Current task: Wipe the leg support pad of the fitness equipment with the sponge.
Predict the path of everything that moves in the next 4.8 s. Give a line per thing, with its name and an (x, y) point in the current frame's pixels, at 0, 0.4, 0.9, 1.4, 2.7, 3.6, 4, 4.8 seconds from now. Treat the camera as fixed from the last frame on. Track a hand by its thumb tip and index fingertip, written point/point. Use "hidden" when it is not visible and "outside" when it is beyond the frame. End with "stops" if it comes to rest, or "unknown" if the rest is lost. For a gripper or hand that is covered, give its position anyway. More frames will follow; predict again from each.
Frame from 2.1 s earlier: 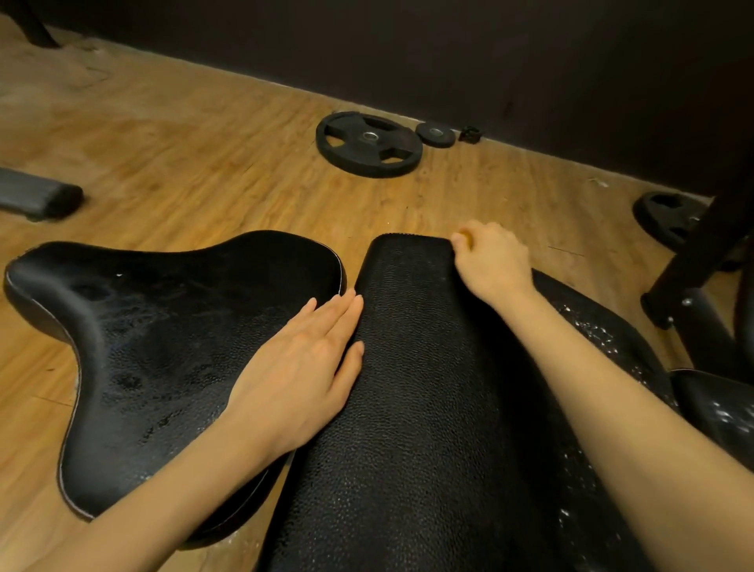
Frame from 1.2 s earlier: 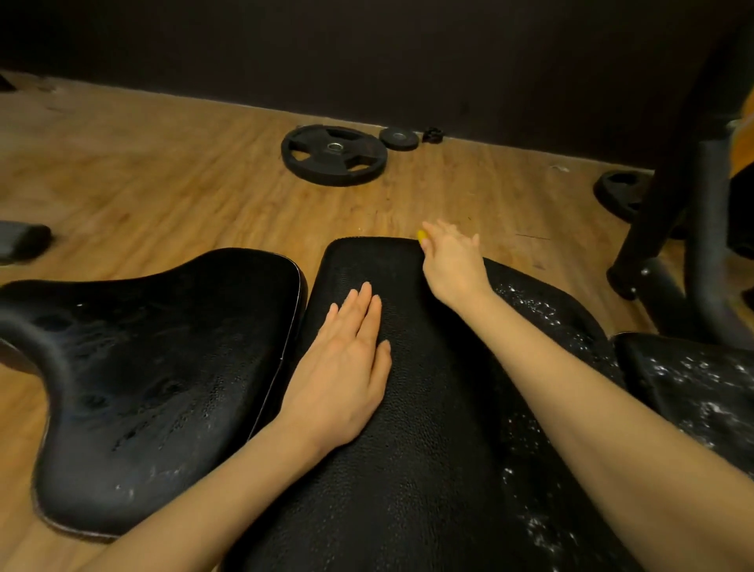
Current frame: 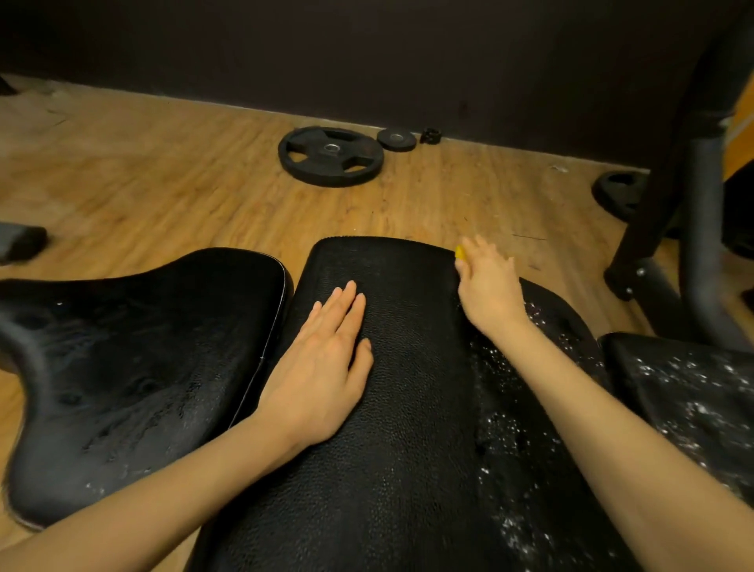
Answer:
yellow sponge: (459, 252) (457, 257) (433, 297) (443, 322) (447, 393) (480, 453) (461, 473) (445, 538)
left hand: (371, 333)/(365, 280) (371, 335)/(364, 285) (369, 337)/(364, 288) (368, 336)/(366, 286) (385, 423)/(387, 350) (369, 404)/(386, 349) (371, 405)/(385, 351) (393, 476)/(407, 410)
right hand: (462, 259)/(461, 253) (463, 265)/(463, 236) (447, 306)/(448, 266) (459, 332)/(453, 290) (456, 398)/(443, 360) (497, 469)/(482, 416) (483, 494)/(462, 450) (462, 546)/(444, 478)

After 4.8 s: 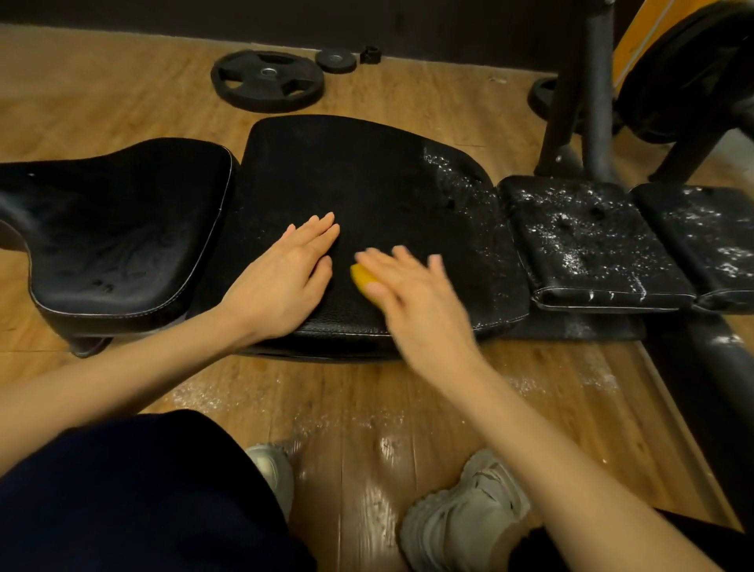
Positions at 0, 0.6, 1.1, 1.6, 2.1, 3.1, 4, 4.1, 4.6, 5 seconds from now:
yellow sponge: (364, 280) (428, 292) (362, 325) (406, 332) (503, 318) (487, 321) (468, 290) (459, 249) (458, 215) (478, 243)
left hand: (327, 255)/(335, 218) (323, 252)/(334, 219) (323, 253)/(336, 219) (332, 256)/(343, 220) (332, 257)/(348, 224) (332, 259)/(351, 224) (384, 222)/(393, 186) (397, 206)/(401, 173) (403, 214)/(403, 179) (404, 214)/(406, 179)
right hand: (374, 277)/(362, 246) (432, 289)/(434, 248) (375, 322)/(370, 290) (399, 319)/(405, 298) (497, 314)/(498, 296) (478, 330)/(475, 300) (473, 290)/(456, 271) (465, 244)/(453, 229) (462, 218)/(456, 199) (486, 246)/(475, 223)

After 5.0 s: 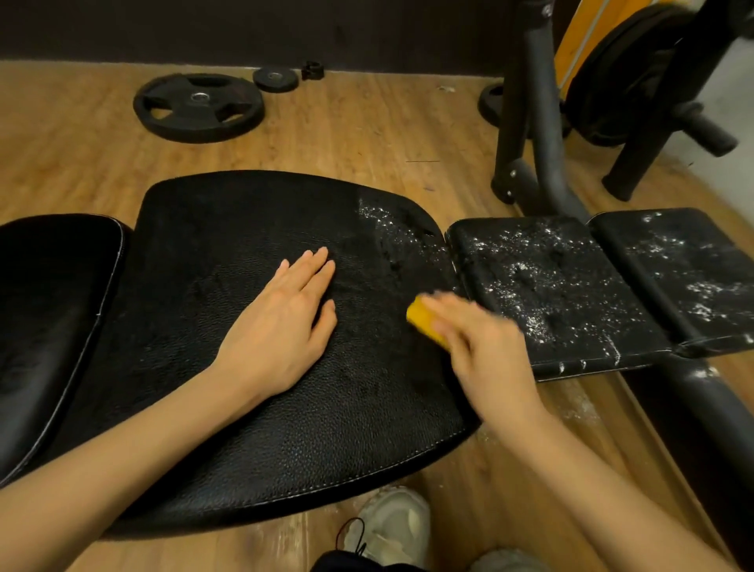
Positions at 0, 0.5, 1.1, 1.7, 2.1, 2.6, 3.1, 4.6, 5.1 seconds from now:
yellow sponge: (426, 320) (440, 274) (387, 260) (343, 269) (357, 273) (354, 184) (358, 183) (373, 249) (398, 229)
left hand: (334, 298)/(334, 250) (337, 299)/(337, 249) (312, 253)/(316, 214) (310, 253)/(314, 212) (310, 250)/(314, 212) (314, 249)/(315, 209) (314, 248)/(315, 207) (344, 252)/(333, 207) (347, 256)/(336, 210)
right hand: (436, 323)/(421, 296) (444, 274)/(441, 253) (392, 268)/(389, 245) (352, 273)/(341, 243) (365, 284)/(353, 250) (364, 187)/(355, 166) (364, 189)/(362, 167) (393, 251)/(381, 219) (420, 244)/(408, 206)

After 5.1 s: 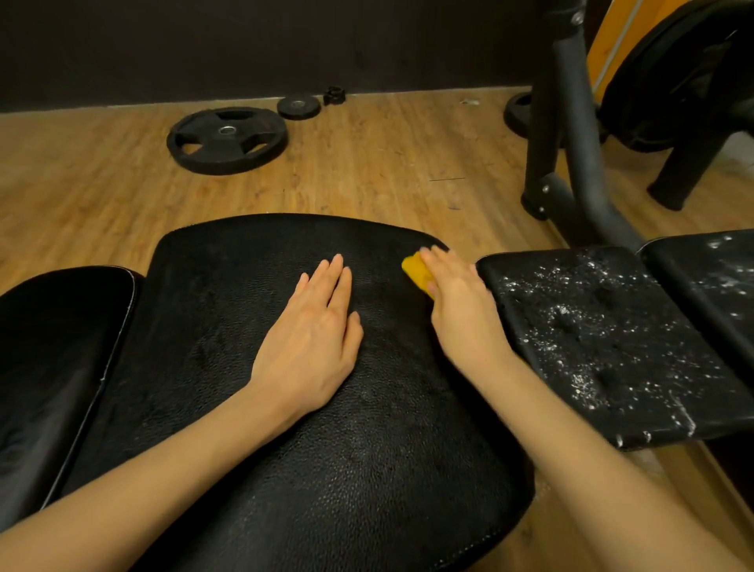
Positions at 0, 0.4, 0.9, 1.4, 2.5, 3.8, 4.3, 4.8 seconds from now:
yellow sponge: (417, 270) (446, 291) (459, 312) (544, 469) (529, 473) (494, 333) (474, 287) (503, 364)
left hand: (359, 308)/(347, 256) (361, 311)/(351, 259) (361, 310)/(350, 262) (424, 374)/(429, 322) (449, 407)/(454, 350) (472, 336)/(455, 281) stops
right hand: (443, 286)/(427, 245) (462, 300)/(461, 255) (471, 329)/(478, 282) (543, 480)/(566, 434) (551, 488)/(533, 426) (503, 345)/(489, 309) (488, 300)/(473, 269) (525, 384)/(500, 339)

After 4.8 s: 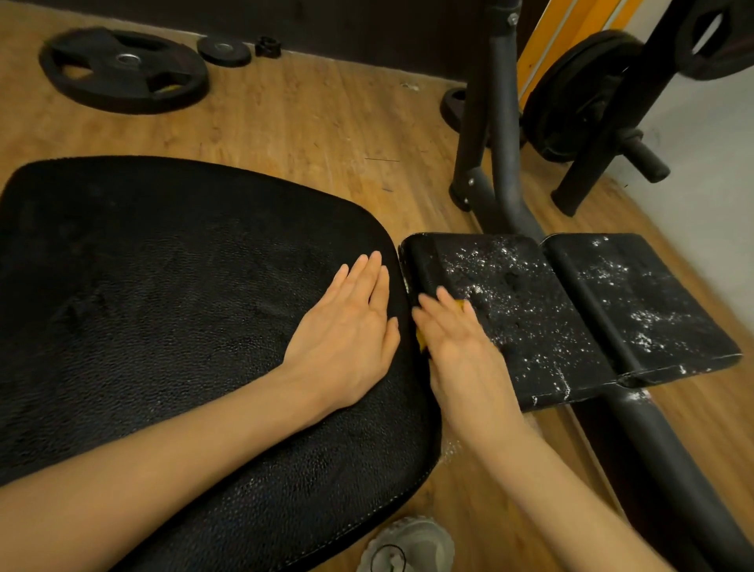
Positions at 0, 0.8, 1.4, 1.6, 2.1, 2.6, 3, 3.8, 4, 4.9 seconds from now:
yellow sponge: (422, 337) (473, 396) (570, 385) (500, 403) (518, 399) (545, 376) (534, 367) (466, 309) (495, 380) (482, 338)
left hand: (396, 306)/(383, 252) (455, 342)/(442, 287) (476, 362)/(447, 290) (478, 364)/(451, 289) (481, 368)/(456, 294) (478, 359)/(451, 292) (457, 346)/(448, 294) (437, 323)/(435, 276) stops
right hand: (440, 356)/(421, 314) (454, 406)/(475, 373) (560, 391)/(579, 369) (487, 414)/(508, 386) (515, 416)/(528, 386) (546, 381)/(543, 360) (530, 373)/(528, 348) (466, 323)/(458, 294) (501, 399)/(481, 362) (485, 355)/(469, 324)

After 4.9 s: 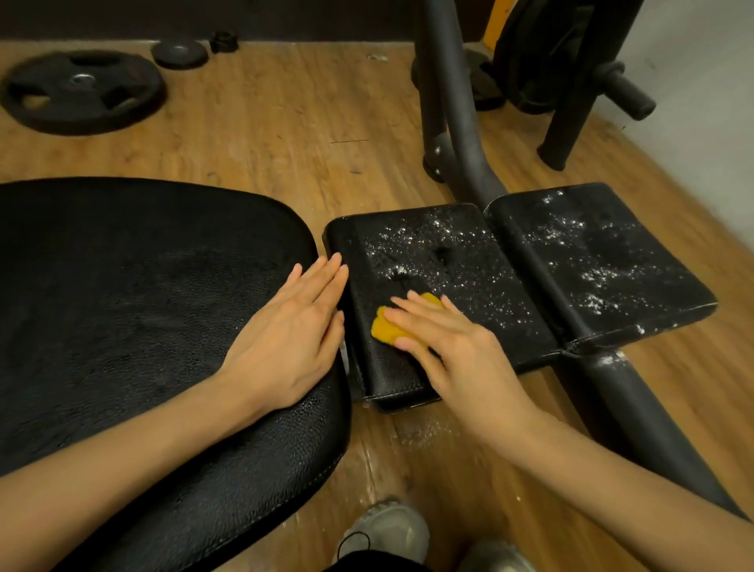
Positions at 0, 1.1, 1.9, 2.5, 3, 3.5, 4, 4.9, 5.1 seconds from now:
yellow sponge: (396, 323) (370, 297) (358, 220) (363, 215) (368, 210) (399, 223) (427, 206) (428, 246) (425, 262)
left hand: (344, 310)/(347, 259) (307, 273)/(301, 227) (314, 273)/(305, 229) (316, 273)/(309, 226) (382, 285)/(368, 232) (383, 292)/(366, 235) (384, 292)/(368, 235) (385, 293)/(373, 238) (384, 294)/(374, 237)
right hand: (397, 341)/(384, 309) (371, 314)/(364, 286) (361, 224)/(355, 208) (389, 193)/(392, 198) (373, 208)/(374, 202) (413, 228)/(408, 201) (437, 212)/(437, 191) (432, 261)/(431, 235) (443, 275)/(440, 249)

